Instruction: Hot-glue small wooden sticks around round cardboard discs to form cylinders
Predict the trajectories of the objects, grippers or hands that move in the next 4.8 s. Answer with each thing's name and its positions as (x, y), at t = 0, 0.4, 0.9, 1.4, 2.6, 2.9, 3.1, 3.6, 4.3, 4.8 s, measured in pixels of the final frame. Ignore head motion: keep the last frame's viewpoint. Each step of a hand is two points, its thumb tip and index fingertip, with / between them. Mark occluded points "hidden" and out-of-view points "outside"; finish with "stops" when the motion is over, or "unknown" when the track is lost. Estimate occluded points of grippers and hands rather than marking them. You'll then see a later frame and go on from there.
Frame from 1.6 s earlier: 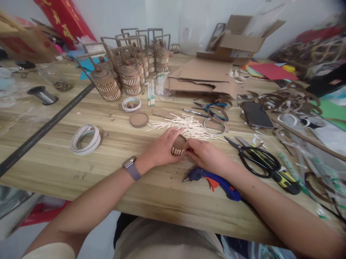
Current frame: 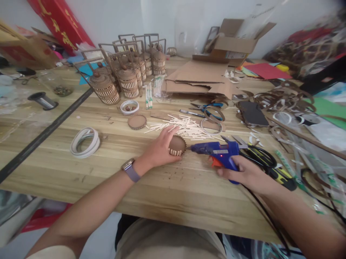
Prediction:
blue hot glue gun: (221, 154) (217, 155) (211, 160) (211, 161) (215, 158) (207, 170) (205, 174) (206, 178) stops
small wooden stick: hidden hidden hidden hidden hidden hidden hidden hidden (191, 142) (183, 152)
right hand: (214, 167)/(215, 166) (205, 163)/(208, 165) (204, 167)/(200, 166) (203, 167)/(198, 166) (204, 163)/(204, 165) (206, 174)/(209, 188) (200, 176)/(213, 194) (203, 148)/(207, 152) (193, 144)/(190, 145) (185, 152)/(183, 154)

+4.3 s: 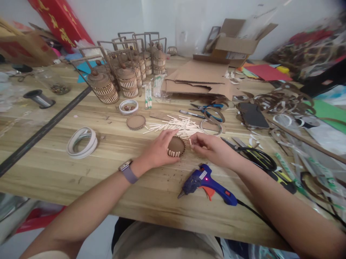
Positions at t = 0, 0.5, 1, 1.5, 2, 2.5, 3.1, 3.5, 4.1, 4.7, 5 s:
blue hot glue gun: (205, 181) (205, 181) (205, 181) (205, 181) (205, 181) (210, 178) (215, 154) (212, 161) (209, 164) stops
small wooden stick: (190, 143) (183, 153) (181, 153) (181, 154) hidden hidden hidden hidden hidden hidden hidden
left hand: (178, 158)/(180, 130) (179, 157)/(181, 130) (179, 157)/(181, 130) (179, 160)/(181, 132) (178, 165)/(179, 126) (177, 157)/(179, 127) (174, 158)/(178, 129) (175, 159)/(176, 153) stops
right hand: (192, 146)/(190, 147) (184, 154)/(182, 156) (183, 154)/(182, 156) (183, 153)/(182, 157) (204, 170)/(214, 175) (219, 189)/(222, 183) (206, 165)/(204, 166) (204, 169)/(210, 174) (202, 171)/(203, 176) (201, 171)/(201, 175) (201, 172)/(200, 176)

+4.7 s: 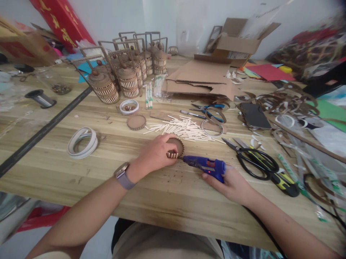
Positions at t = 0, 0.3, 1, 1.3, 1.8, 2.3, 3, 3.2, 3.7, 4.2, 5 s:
blue hot glue gun: (209, 166) (208, 166) (208, 166) (218, 160) (207, 183) stops
small wooden stick: hidden hidden hidden hidden hidden hidden (188, 150) (182, 156) (180, 156) (180, 156) hidden
left hand: (175, 159)/(176, 156) (176, 158)/(176, 156) (175, 158)/(176, 156) (176, 159)/(176, 156) (175, 160)/(176, 155) (175, 161)/(181, 139) (175, 161)/(182, 139) (176, 161)/(181, 140) (175, 160)/(181, 140) (175, 161)/(182, 140) (174, 162)/(180, 137)
right hand: (202, 172)/(202, 177) (202, 173)/(201, 177) (201, 173)/(200, 177) (207, 169)/(208, 173) (204, 192)/(220, 199) (201, 136)/(196, 136) (188, 153)/(187, 150) (183, 156)/(183, 155) (182, 157)/(180, 159) (182, 156)/(181, 158) (221, 199)/(219, 193)

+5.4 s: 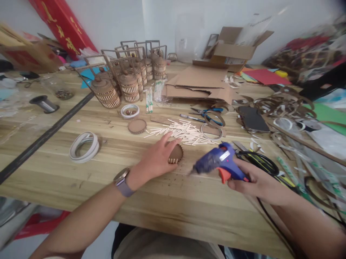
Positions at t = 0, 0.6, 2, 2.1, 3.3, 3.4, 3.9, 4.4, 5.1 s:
blue hot glue gun: (222, 161) (213, 165) (208, 169) (208, 169) (203, 179) stops
right hand: (224, 182)/(218, 172) (203, 173)/(207, 177) (200, 175)/(197, 176) (200, 175)/(197, 176) (201, 143)/(196, 143) (196, 143)/(192, 144) (186, 158)/(185, 157) (180, 160)/(181, 163) (180, 159)/(180, 162)

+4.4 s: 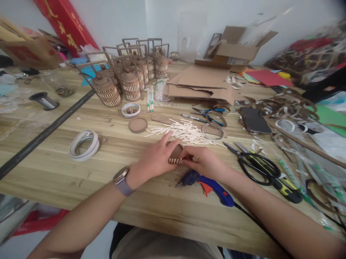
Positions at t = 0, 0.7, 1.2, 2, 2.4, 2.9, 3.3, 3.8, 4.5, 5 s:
blue hot glue gun: (205, 181) (205, 181) (205, 178) (215, 156) (213, 167) (211, 167) (210, 167) (210, 167) (220, 161) (202, 181)
right hand: (181, 161)/(182, 163) (181, 159)/(181, 162) (217, 193)/(221, 192) (203, 162)/(203, 164) (204, 173)/(209, 178) (203, 172)/(200, 172) (203, 172)/(202, 175) (203, 172)/(203, 176) (207, 167)/(210, 176) (196, 184)/(208, 199)

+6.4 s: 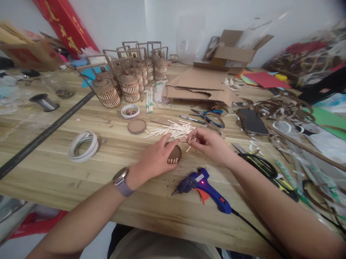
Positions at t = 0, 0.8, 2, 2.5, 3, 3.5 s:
blue hot glue gun: (201, 184) (201, 184) (201, 184) (201, 184) (230, 160) (215, 163)
small wooden stick: (190, 140) (179, 160) hidden hidden hidden hidden
left hand: (173, 164)/(178, 140) (174, 163)/(179, 140) (171, 171)/(179, 142) (174, 163)/(176, 139) stops
right hand: (188, 142)/(188, 143) (182, 161)/(181, 163) (188, 158)/(199, 162) (211, 197)/(214, 195) (220, 174)/(217, 172) (203, 170)/(205, 174)

